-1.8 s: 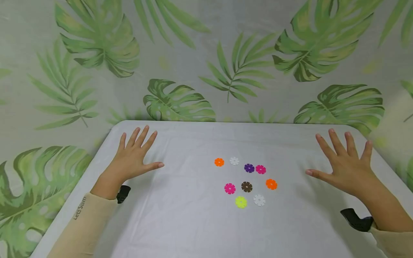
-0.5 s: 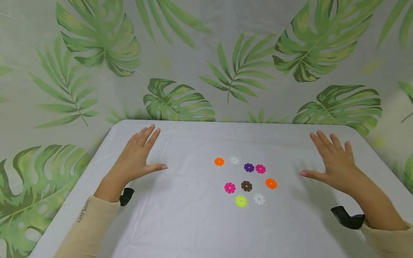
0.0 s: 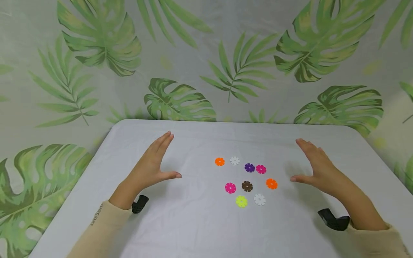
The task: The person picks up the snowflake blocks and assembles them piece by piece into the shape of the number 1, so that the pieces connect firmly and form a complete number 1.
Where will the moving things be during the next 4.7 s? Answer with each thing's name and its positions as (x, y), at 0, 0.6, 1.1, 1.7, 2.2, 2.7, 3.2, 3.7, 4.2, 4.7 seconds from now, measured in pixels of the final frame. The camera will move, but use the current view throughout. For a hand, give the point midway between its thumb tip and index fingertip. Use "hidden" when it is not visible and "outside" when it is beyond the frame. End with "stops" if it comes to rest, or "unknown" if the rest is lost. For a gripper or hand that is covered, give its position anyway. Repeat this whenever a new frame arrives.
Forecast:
pink snowflake block: (230, 188) (230, 188) (230, 188) (230, 188) (230, 188) (230, 188) (230, 187) (231, 184) (231, 175) (227, 157)
orange snowflake block: (272, 184) (272, 184) (272, 184) (272, 184) (272, 184) (272, 184) (273, 183) (272, 179) (266, 172) (260, 156)
left hand: (180, 156) (197, 168) (207, 173) (217, 178) (225, 182) (232, 185) (233, 187) (234, 183) (232, 174) (229, 156)
right hand: (295, 159) (283, 172) (279, 179) (273, 182) (273, 181) (273, 183) (273, 183) (273, 177) (268, 170) (262, 157)

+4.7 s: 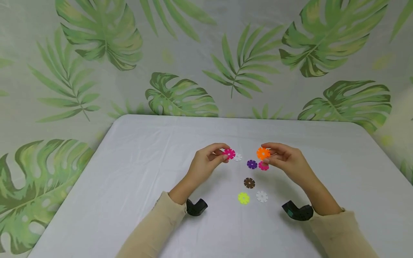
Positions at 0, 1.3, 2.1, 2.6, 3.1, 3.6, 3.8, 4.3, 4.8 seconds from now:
orange snowflake block: (263, 153) (245, 154) (242, 157) (241, 156) (239, 159) (237, 159) (236, 158) (235, 157) (233, 155)
left hand: (231, 153) (234, 154) (236, 158) (235, 157) (238, 159) (238, 161) (237, 159) (235, 158) (234, 157)
right hand: (266, 154) (248, 154) (245, 158) (246, 154) (245, 156) (245, 156) (250, 154) (265, 162) (269, 180)

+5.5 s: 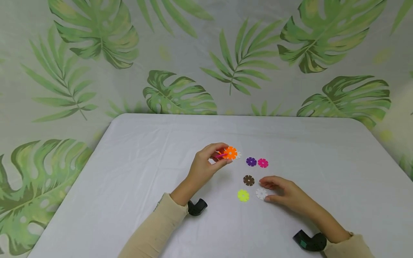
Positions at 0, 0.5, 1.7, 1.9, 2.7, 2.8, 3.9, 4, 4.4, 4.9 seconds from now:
white snowflake block: (261, 193) (262, 193) (263, 176) (262, 168) (250, 151) (249, 151) (243, 154) stops
right hand: (264, 190) (262, 194) (265, 174) (264, 167) (253, 151) (253, 150) (248, 156) stops

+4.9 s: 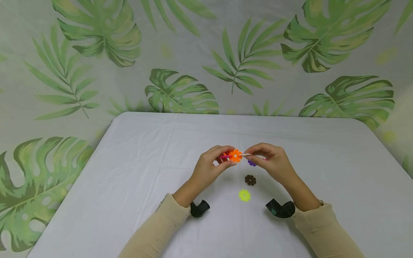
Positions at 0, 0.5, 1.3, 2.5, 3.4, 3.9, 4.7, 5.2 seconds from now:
pink snowflake block: (225, 157) (225, 160) (222, 164) (219, 163) stops
orange snowflake block: (236, 156) (236, 158) (232, 162) (227, 161) (225, 159) stops
white snowflake block: (246, 155) (245, 153) (241, 158) (236, 158) (234, 156) stops
right hand: (249, 157) (251, 156) (246, 157) (245, 154) (259, 163) (256, 173) (252, 178) (254, 176)

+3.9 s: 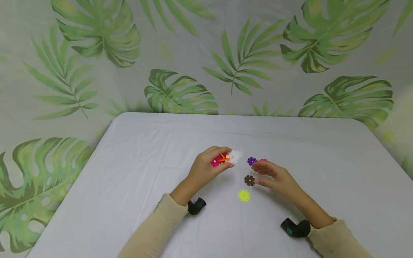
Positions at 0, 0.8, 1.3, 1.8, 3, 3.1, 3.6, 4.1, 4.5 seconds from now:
brown snowflake block: (250, 181) (251, 180) (254, 177) (258, 160) (244, 155) stops
right hand: (255, 173) (252, 179) (253, 176) (257, 158) (247, 157) stops

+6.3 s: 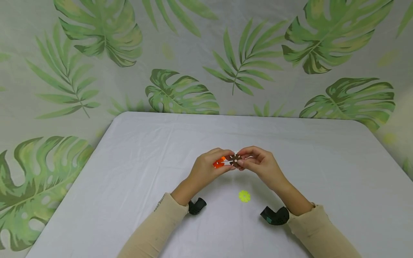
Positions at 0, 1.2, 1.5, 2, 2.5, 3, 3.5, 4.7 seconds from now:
purple snowflake block: (252, 163) (252, 163) (252, 163) (252, 163) (252, 163) (253, 162) (256, 158) (249, 149)
right hand: (241, 159) (258, 148) (259, 152) (258, 157) (256, 160) (255, 160) (258, 156) (253, 147)

